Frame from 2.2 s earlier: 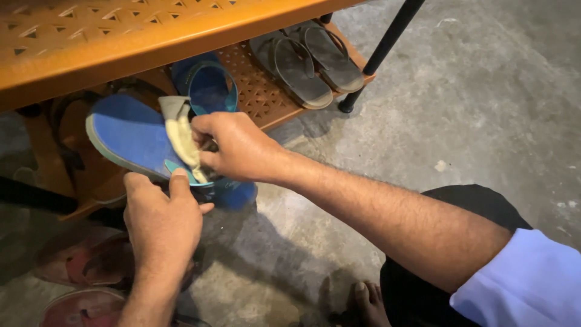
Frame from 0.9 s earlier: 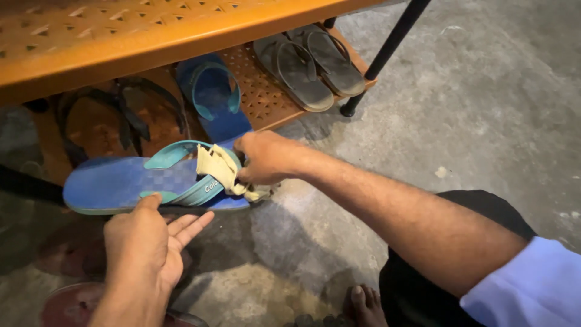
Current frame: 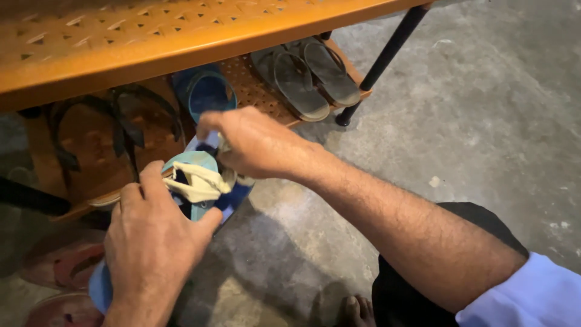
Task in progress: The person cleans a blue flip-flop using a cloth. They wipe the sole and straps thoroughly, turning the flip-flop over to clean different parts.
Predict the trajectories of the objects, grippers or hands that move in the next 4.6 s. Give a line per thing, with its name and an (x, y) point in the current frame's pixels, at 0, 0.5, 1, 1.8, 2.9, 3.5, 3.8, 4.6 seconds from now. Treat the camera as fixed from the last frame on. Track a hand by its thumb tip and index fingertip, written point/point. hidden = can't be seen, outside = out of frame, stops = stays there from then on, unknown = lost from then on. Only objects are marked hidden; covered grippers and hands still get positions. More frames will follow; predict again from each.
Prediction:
blue flip-flop with teal straps: (186, 207) (199, 221) (216, 215) (203, 217) (207, 211) (202, 218) (201, 222) (208, 223)
pale yellow cloth: (203, 180) (204, 158) (222, 152) (201, 156) (204, 162) (208, 161) (202, 187) (215, 154)
left hand: (220, 215)/(154, 169) (201, 194)/(141, 191) (202, 198)/(160, 181) (191, 192)/(148, 185) (190, 196)/(149, 185) (190, 196)/(147, 181) (189, 193)/(149, 184) (194, 197)/(149, 178)
right hand: (221, 156)/(207, 136) (214, 148)/(206, 130) (224, 131)/(215, 121) (211, 187)/(204, 189) (212, 158)/(204, 146) (216, 155)/(212, 143) (214, 193)/(207, 185) (223, 141)/(220, 130)

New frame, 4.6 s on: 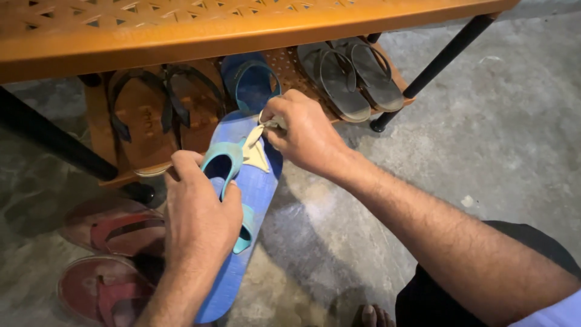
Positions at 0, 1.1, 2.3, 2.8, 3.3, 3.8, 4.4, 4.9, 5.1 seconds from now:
blue flip-flop with teal straps: (243, 211) (239, 211) (219, 196) (242, 204) (242, 206) (239, 198) (191, 211) (197, 160) (190, 175)
pale yellow cloth: (257, 145) (256, 146) (236, 170) (251, 144) (261, 150) (260, 144) (246, 174) (259, 157) (255, 164)
left hand: (234, 184)/(196, 159) (232, 186)/(197, 162) (226, 178)/(188, 157) (234, 188)/(205, 164) (237, 190)/(206, 165) (236, 192)/(224, 174) (220, 191)/(218, 178) (200, 163)/(208, 193) (203, 162)/(209, 184)
right hand: (266, 133)/(265, 122) (268, 134)/(267, 125) (246, 198)/(237, 184) (259, 149)/(257, 134) (265, 142)/(265, 127) (261, 133)/(254, 122) (244, 197)/(239, 175) (246, 169)/(247, 145) (245, 182)/(241, 158)

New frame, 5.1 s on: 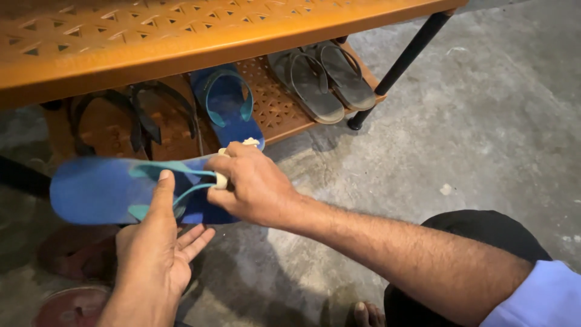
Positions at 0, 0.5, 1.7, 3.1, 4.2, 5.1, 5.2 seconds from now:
blue flip-flop with teal straps: (154, 191) (133, 193) (137, 179) (152, 174) (169, 172) (153, 161) (154, 159)
pale yellow cloth: (223, 173) (211, 190) (199, 173) (203, 142) (160, 141) (188, 171) (159, 163)
left hand: (167, 177)/(179, 197) (173, 188)/(159, 195) (184, 189)/(128, 205) (168, 195)/(149, 201) (203, 196)/(189, 198) (189, 194)/(194, 202) (185, 194)/(179, 208)
right hand: (213, 193)/(208, 168) (208, 234)/(188, 195) (199, 171)/(194, 152) (221, 152)/(212, 131) (179, 183)/(161, 167) (198, 189)/(192, 178) (193, 176)/(184, 165)

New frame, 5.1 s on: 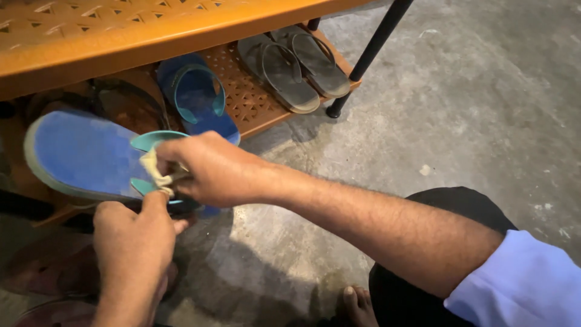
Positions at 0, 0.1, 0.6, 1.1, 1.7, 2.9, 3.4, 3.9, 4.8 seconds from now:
blue flip-flop with teal straps: (123, 163) (124, 161) (112, 162) (107, 165) (105, 201) (99, 180) (97, 186) (118, 192) (109, 201)
pale yellow cloth: (160, 171) (126, 165) (139, 171) (122, 176) (203, 167) (185, 179) (204, 159) (181, 189) (186, 167)
left hand: (163, 194)/(170, 202) (159, 195)/(155, 210) (153, 186)/(159, 194) (150, 188)/(147, 188) (128, 202)/(135, 209) (130, 212)/(129, 211) (139, 210)/(135, 206) (149, 213)/(149, 211) (132, 218)/(135, 214)
right hand: (172, 189)/(165, 178) (165, 176)/(155, 164) (168, 170)/(156, 165) (155, 159)/(145, 155) (202, 175)/(204, 168) (169, 140)/(174, 151) (200, 141)/(192, 129) (179, 185)/(162, 182) (223, 178)/(225, 176)

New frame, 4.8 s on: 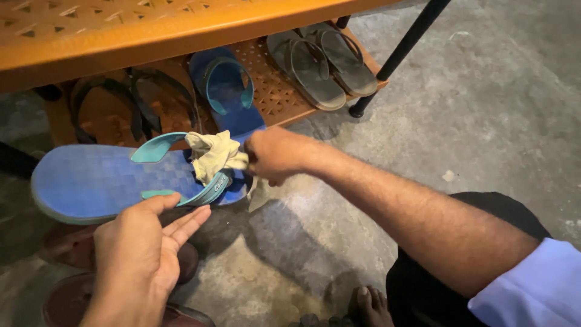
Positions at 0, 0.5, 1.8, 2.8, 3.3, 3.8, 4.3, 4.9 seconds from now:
blue flip-flop with teal straps: (145, 180) (160, 171) (182, 167) (177, 166) (195, 160) (184, 165) (187, 163) (192, 165)
pale yellow cloth: (216, 154) (193, 158) (230, 172) (195, 155) (226, 147) (201, 139) (174, 149) (201, 148)
left hand: (165, 198)/(167, 195) (194, 191)/(193, 185) (216, 190)/(210, 178) (209, 176)/(215, 168) (219, 176)/(229, 166) (217, 176)/(223, 169) (216, 174)/(214, 155) (222, 181)/(221, 165)
right hand: (250, 168)/(251, 166) (206, 176)/(205, 153) (233, 188)/(220, 149) (213, 155)/(209, 145) (245, 153)/(231, 140) (219, 150)/(209, 128) (195, 170)/(182, 143) (206, 160)/(206, 142)

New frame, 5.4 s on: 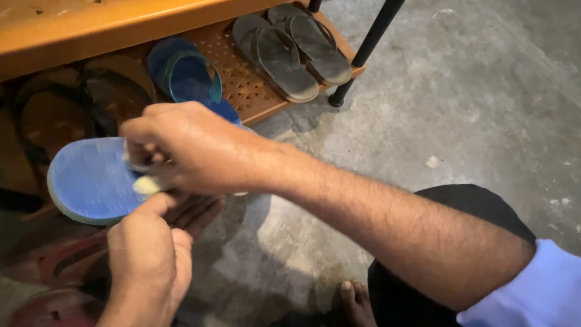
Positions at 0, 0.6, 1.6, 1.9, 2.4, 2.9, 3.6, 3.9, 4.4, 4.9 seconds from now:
blue flip-flop with teal straps: (132, 177) (129, 184) (136, 191) (118, 188) (134, 180) (179, 168) (174, 160) (218, 153) (204, 157) (203, 159)
pale yellow cloth: (149, 180) (165, 154) (201, 128) (237, 172) (216, 177) (184, 141) (190, 135) (185, 145) (164, 159) (182, 142)
left hand: (178, 194)/(193, 179) (162, 200)/(167, 184) (159, 205)/(168, 190) (144, 209)/(151, 188) (162, 208)/(186, 200) (137, 186)/(124, 178) (161, 143)/(178, 139) (171, 147)/(195, 131) (180, 144)/(196, 132) (178, 145)/(196, 132)
right hand: (147, 184)/(142, 164) (193, 157)/(196, 137) (190, 82)/(189, 102) (197, 157)/(225, 157) (186, 145)/(187, 152) (193, 149)/(197, 135) (199, 140)/(183, 120) (199, 149)/(182, 139) (188, 169)/(147, 143) (204, 133)/(179, 129)

